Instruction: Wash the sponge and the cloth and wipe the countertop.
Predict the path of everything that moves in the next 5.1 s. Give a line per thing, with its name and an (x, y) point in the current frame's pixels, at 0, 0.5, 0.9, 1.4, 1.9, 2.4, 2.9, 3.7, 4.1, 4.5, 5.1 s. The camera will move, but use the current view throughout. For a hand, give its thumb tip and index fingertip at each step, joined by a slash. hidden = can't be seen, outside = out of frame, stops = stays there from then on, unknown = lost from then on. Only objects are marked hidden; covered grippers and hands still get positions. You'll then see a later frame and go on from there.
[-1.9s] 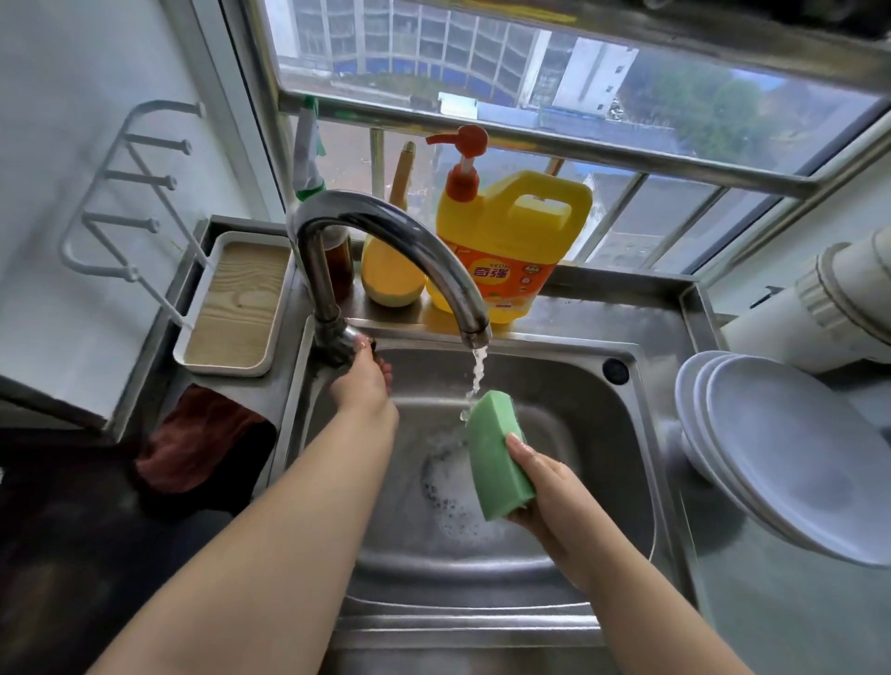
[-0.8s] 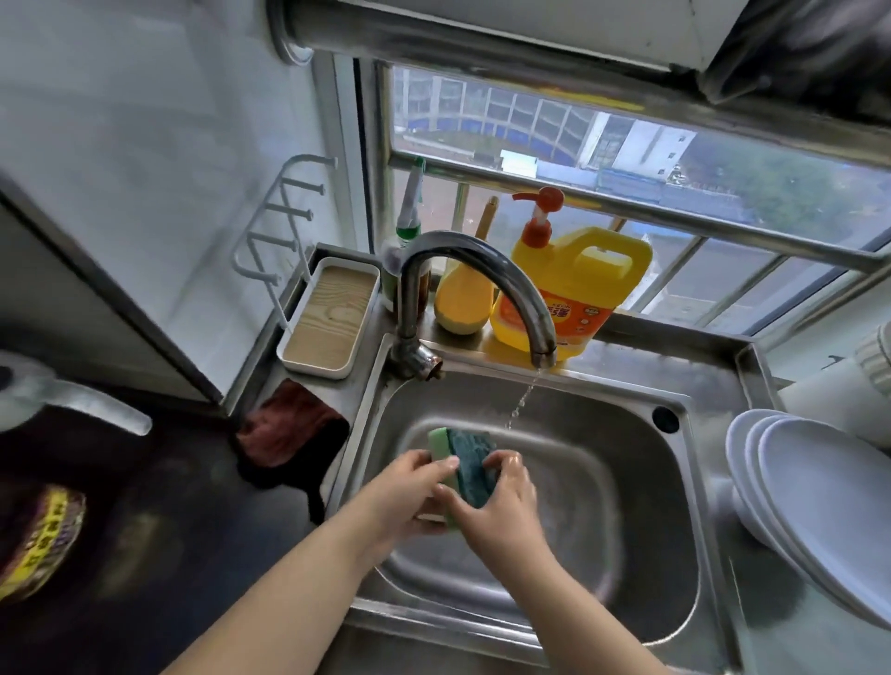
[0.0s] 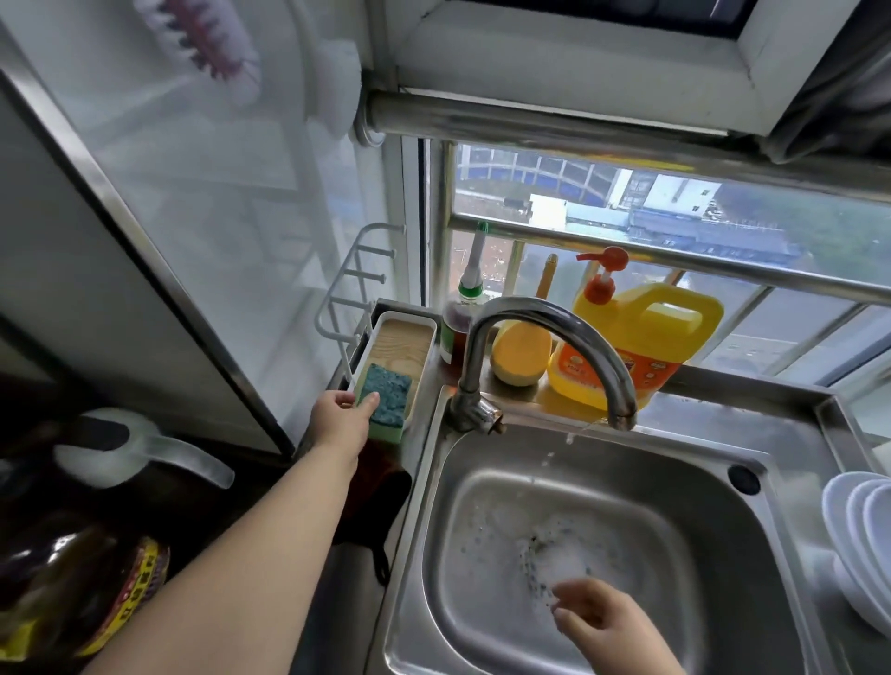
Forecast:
dark red and black cloth: (374, 494) (374, 494) (374, 494) (374, 494) (374, 494) (374, 494) (374, 494) (374, 494) (374, 494) (367, 487) (524, 571)
left hand: (376, 391)/(357, 398) (356, 412)/(346, 417) (490, 498)/(487, 481) (535, 539)/(533, 531) (547, 496)/(545, 489) (583, 387)/(583, 387) (551, 405)/(557, 416) (501, 497)/(509, 506) (377, 527)/(372, 505) (361, 500)/(356, 483) (487, 485)/(497, 487)
right hand: (551, 623)/(547, 606) (553, 606)/(549, 598) (596, 576)/(608, 580) (636, 621)/(620, 598) (687, 413)/(692, 380) (688, 301)/(679, 285) (680, 285)/(670, 264) (664, 465)/(671, 469) (549, 586)/(528, 547) (545, 623)/(524, 597) (521, 577)/(543, 494)

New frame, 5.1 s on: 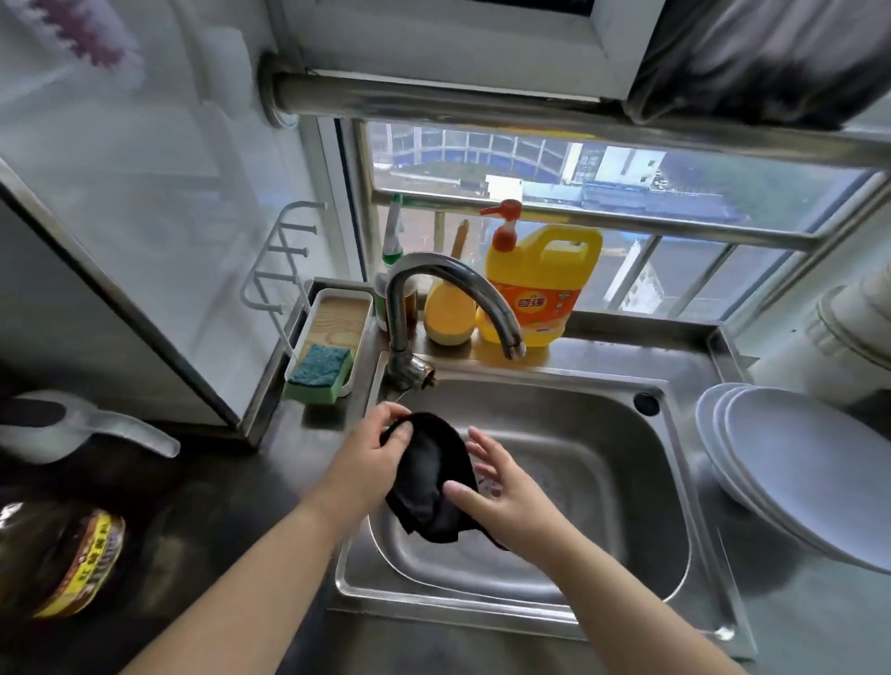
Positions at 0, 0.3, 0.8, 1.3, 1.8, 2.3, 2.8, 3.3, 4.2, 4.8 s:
dark red and black cloth: (430, 476) (478, 477) (509, 507) (529, 498) (526, 487) (519, 448) (510, 448) (507, 447) (500, 425) (495, 441)
left hand: (409, 421)/(417, 421) (451, 446)/(455, 438) (493, 468)/(502, 477) (444, 373)/(430, 382) (442, 378)/(432, 379) (529, 443)/(529, 449) (475, 437)/(488, 429) (463, 434)/(470, 413) (479, 393)/(518, 423) (463, 415)/(456, 385)
right hand: (439, 489)/(463, 427) (503, 483)/(501, 482) (489, 505)/(497, 481) (529, 512)/(533, 487) (526, 493)/(531, 476) (513, 451)/(513, 432) (526, 458)/(523, 435) (548, 450)/(535, 442) (491, 404)/(482, 419) (497, 457)/(494, 459)

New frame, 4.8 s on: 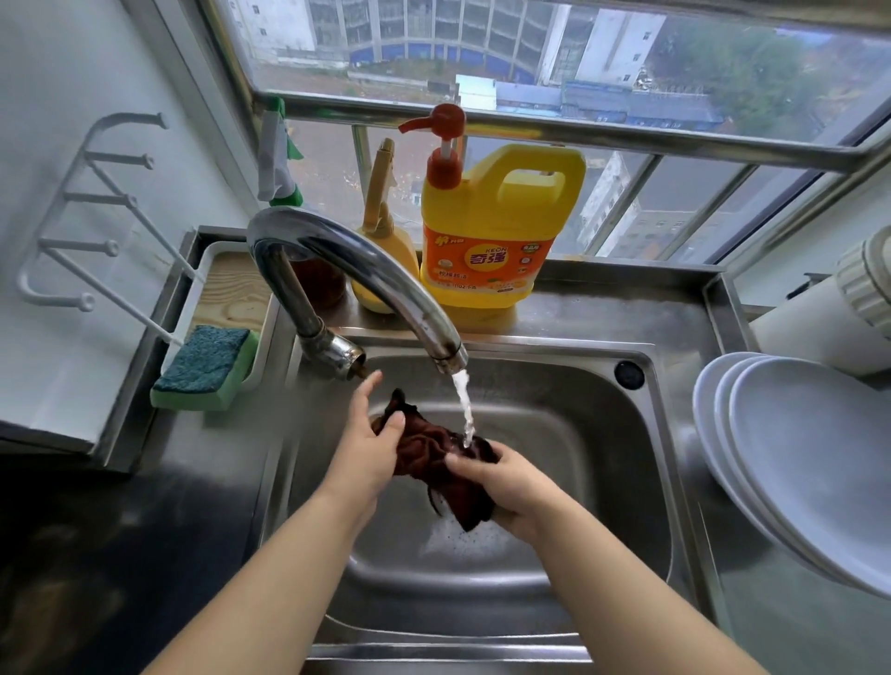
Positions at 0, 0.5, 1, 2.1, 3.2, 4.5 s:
dark red and black cloth: (437, 459) (448, 455) (447, 455) (460, 464) (443, 438) (444, 427)
left hand: (402, 412)/(392, 372) (433, 394)/(474, 430) (435, 389)/(461, 423) (446, 402)/(470, 427) (411, 449)/(419, 429) (433, 422)/(435, 396)
right hand: (447, 460)/(445, 457) (420, 418)/(441, 450) (463, 388)/(445, 418) (458, 389)/(443, 431) (469, 447)/(466, 429) (461, 438)/(458, 413)

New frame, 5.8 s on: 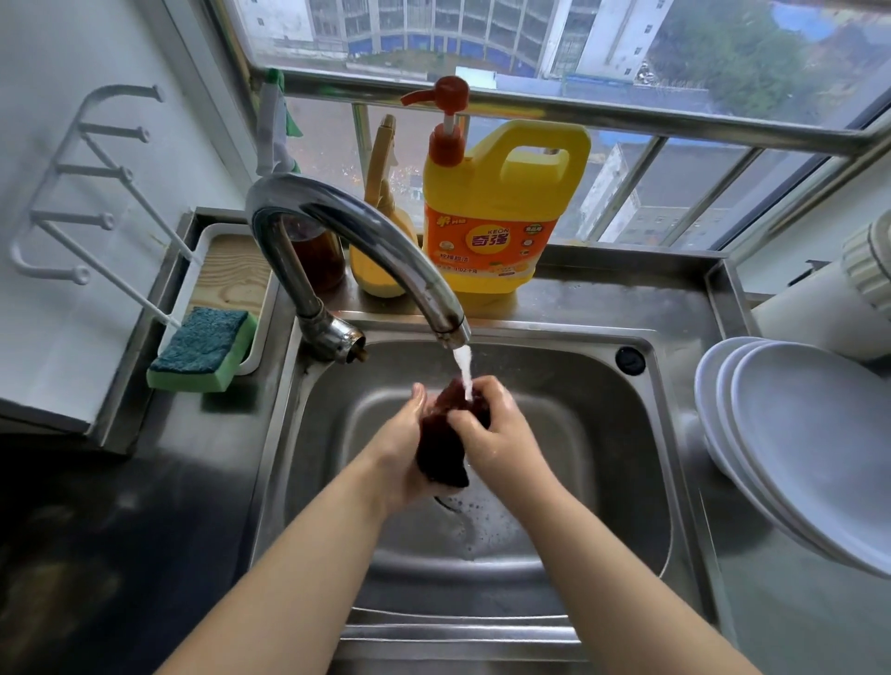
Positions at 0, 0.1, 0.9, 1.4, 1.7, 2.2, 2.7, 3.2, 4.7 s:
dark red and black cloth: (445, 437) (448, 430) (446, 413) (471, 421) (455, 455) (457, 404) (472, 403) (438, 417) (466, 415)
left hand: (424, 385)/(468, 409) (425, 378)/(472, 415) (434, 387)/(421, 355) (451, 374)/(476, 409) (446, 369)/(469, 390) (439, 390)/(454, 388) (476, 371)/(475, 387) (428, 384)/(405, 352) (433, 366)/(474, 387)
right hand: (444, 408)/(452, 403) (419, 422)/(435, 421) (468, 396)/(445, 420) (435, 385)/(463, 434) (460, 365)/(437, 393) (476, 397)/(478, 388) (438, 367)/(432, 396) (459, 402)/(436, 428) (440, 393)/(439, 406)

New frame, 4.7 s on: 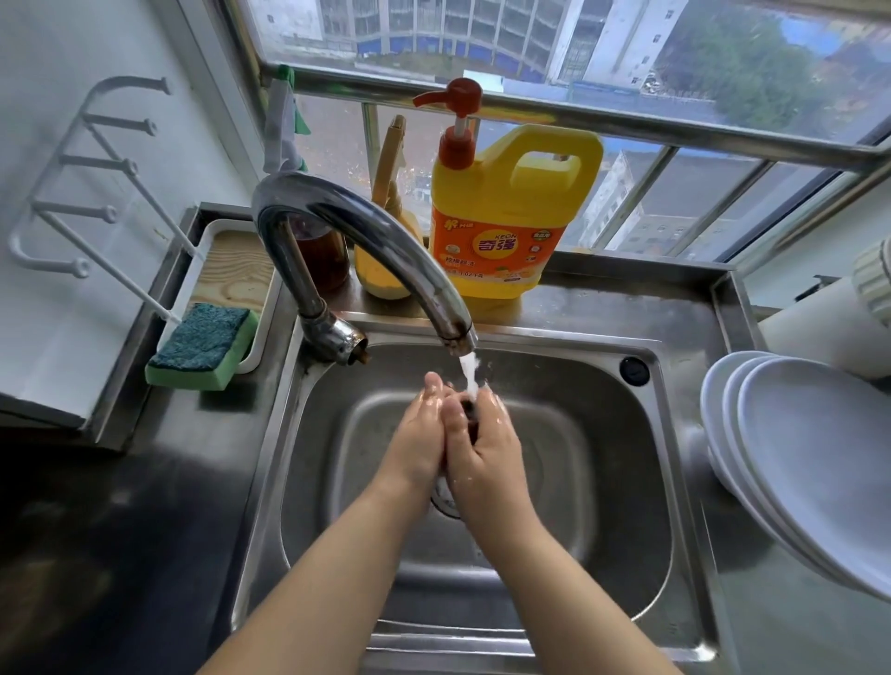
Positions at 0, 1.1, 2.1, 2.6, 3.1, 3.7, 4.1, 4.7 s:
dark red and black cloth: (468, 422) (443, 428) (453, 438) (464, 418) (444, 445) (473, 490) (462, 496) (465, 518)
left hand: (436, 371)/(477, 394) (410, 370)/(451, 397) (436, 395)/(432, 391) (451, 375)/(490, 408) (421, 397)/(449, 412) (355, 331)/(368, 361) (357, 334)/(361, 359) (349, 327)/(364, 359)
right hand: (443, 399)/(440, 413) (455, 435)/(446, 416) (460, 410)/(464, 433) (428, 389)/(448, 420) (438, 410)/(437, 422) (468, 483)/(477, 470) (458, 488)/(466, 475) (460, 511)/(469, 503)

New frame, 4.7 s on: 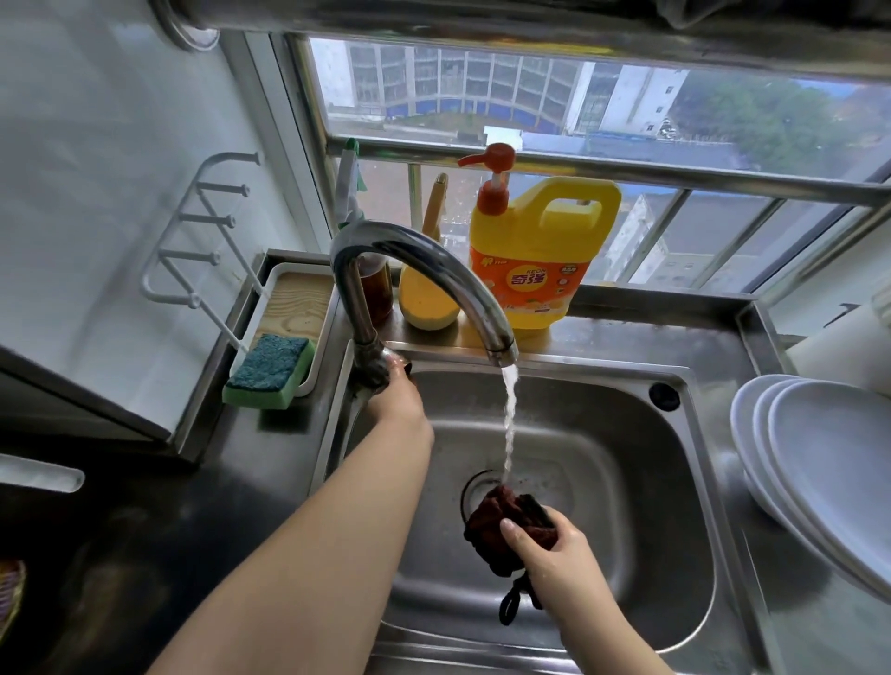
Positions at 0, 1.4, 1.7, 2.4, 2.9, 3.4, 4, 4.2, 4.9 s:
dark red and black cloth: (505, 530) (354, 502) (353, 495) (470, 481) (537, 500) (507, 483) (515, 498) (522, 511) (514, 497)
left hand: (396, 353)/(406, 384) (357, 458)/(352, 459) (358, 453)/(353, 453) (466, 478)/(453, 458) (493, 526)/(505, 433) (489, 462)/(524, 473) (531, 558)/(542, 529) (541, 575)/(551, 551) (547, 582)/(545, 540)
right hand: (500, 525)/(509, 516) (390, 354)/(401, 392) (386, 352)/(405, 389) (486, 506)/(492, 453) (533, 495)/(534, 478) (529, 455)/(538, 445) (507, 502)/(506, 448) (509, 483)/(518, 482) (512, 456)/(508, 476)

